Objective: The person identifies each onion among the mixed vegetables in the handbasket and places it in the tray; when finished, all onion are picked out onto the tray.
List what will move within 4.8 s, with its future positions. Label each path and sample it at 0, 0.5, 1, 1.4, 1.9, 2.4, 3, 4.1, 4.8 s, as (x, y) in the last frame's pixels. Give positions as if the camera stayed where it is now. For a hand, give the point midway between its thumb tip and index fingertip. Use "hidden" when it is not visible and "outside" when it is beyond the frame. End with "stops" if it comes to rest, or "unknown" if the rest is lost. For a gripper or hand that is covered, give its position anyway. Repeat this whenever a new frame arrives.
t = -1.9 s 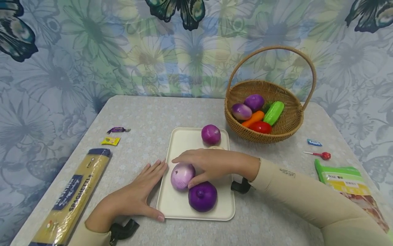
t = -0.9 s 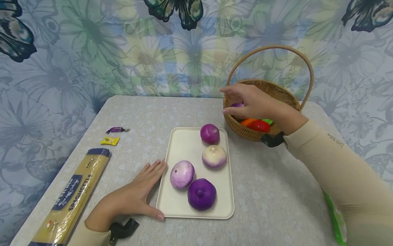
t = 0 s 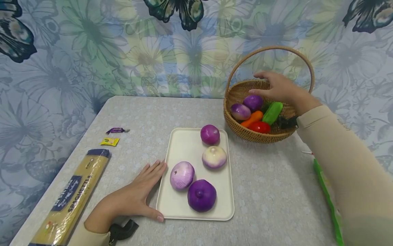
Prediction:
oval purple onion: (253, 103) (253, 103) (251, 102) (252, 102) (252, 102) (250, 95) (236, 98) (189, 143) (190, 153)
right hand: (246, 83) (245, 90) (245, 99) (247, 100) (248, 98) (246, 92) (234, 94) (185, 140) (183, 150)

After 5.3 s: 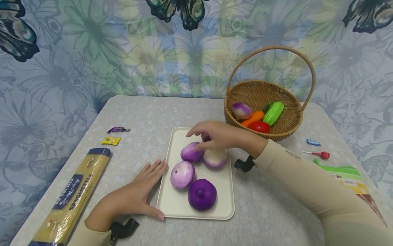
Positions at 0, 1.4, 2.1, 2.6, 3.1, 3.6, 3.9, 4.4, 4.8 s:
purple and white onion: (241, 111) (241, 111) (241, 111) (241, 111) (240, 110) (240, 110) (241, 108) (244, 98) (240, 94)
right hand: (186, 143) (236, 84) (234, 97) (232, 103) (231, 107) (231, 110) (232, 108) (236, 98) (233, 93)

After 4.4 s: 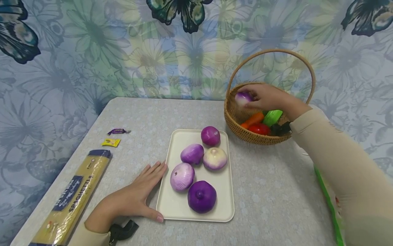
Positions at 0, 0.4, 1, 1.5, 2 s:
purple and white onion: (244, 100) (240, 96) (212, 107) (189, 126) hidden
right hand: (236, 100) (233, 94) (206, 106) (180, 126) unknown

